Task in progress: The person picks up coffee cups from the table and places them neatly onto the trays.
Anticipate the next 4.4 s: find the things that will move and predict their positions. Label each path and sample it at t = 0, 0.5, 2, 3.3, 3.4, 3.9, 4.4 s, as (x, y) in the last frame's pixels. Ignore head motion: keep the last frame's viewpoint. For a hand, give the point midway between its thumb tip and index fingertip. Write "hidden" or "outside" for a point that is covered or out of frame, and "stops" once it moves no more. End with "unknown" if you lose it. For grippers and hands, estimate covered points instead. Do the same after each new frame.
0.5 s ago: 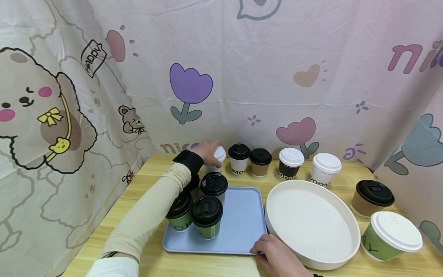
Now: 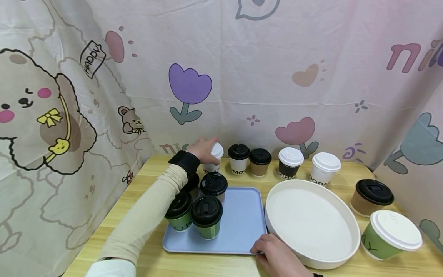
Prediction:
white paper cup with white lid: (213, 158) (213, 155) (234, 158) (241, 180) (241, 182) (241, 188) (242, 190)
left hand: (214, 153) (212, 149) (233, 153) (245, 177) (245, 179) (247, 185) (247, 187)

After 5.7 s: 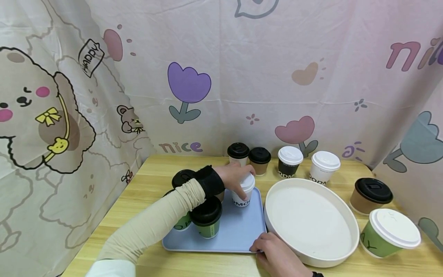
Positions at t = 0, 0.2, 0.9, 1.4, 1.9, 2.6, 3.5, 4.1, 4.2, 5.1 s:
left hand: (248, 187) (247, 187) (247, 184) (249, 184) (251, 175) (236, 156) (239, 155) (234, 157) stops

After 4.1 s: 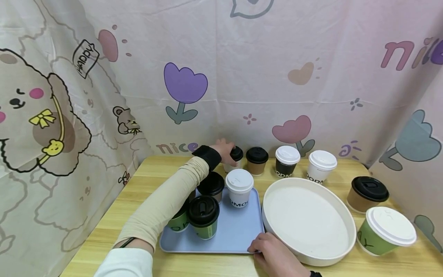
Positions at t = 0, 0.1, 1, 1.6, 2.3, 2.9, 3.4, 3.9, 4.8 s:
white paper cup with black lid: (232, 159) (232, 159) (231, 161) (231, 160) (228, 155) (234, 149) (240, 146) (246, 150) (246, 163)
left hand: (232, 157) (231, 157) (230, 155) (234, 156) (229, 148) (235, 142) (241, 140) (247, 141) (249, 154)

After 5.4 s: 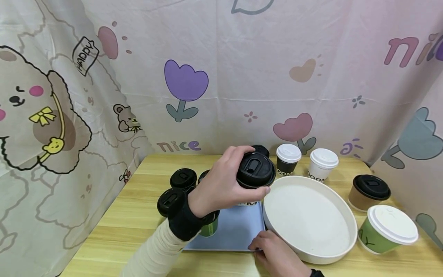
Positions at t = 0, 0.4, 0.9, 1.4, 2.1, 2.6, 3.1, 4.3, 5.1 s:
white paper cup with black lid: (252, 178) (249, 191) (248, 196) (247, 202) (243, 212) (244, 216) stops
left hand: (256, 171) (251, 184) (250, 190) (246, 196) (240, 208) (240, 213) stops

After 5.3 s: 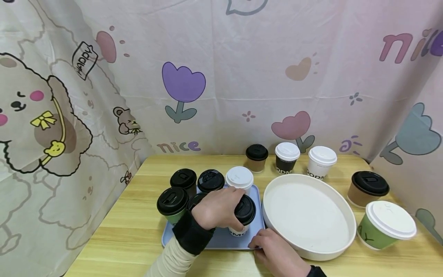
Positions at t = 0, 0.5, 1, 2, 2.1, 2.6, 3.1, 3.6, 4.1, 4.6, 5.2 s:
green paper cup with white lid: (385, 225) (385, 225) (385, 225) (385, 225) (385, 225) (385, 225) (385, 225) (375, 220) (375, 201) (341, 191) (307, 182)
left hand: (240, 213) (240, 212) (242, 207) (270, 211) (274, 217) (284, 240) (284, 248) stops
right hand: (249, 255) (249, 256) (248, 256) (280, 225) (292, 213) (361, 191) (383, 203) (382, 210) (385, 192) (346, 183) (307, 173)

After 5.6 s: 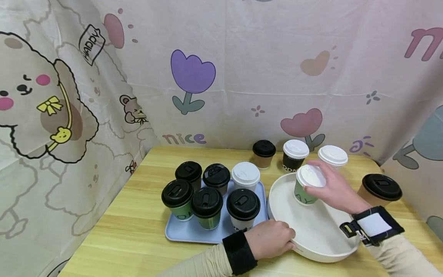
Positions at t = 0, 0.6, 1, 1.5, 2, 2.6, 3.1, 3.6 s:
green paper cup with white lid: (309, 185) (302, 185) (299, 186) (298, 185) (296, 185) stops
right hand: (304, 176) (296, 176) (294, 177) (293, 177) (291, 176) stops

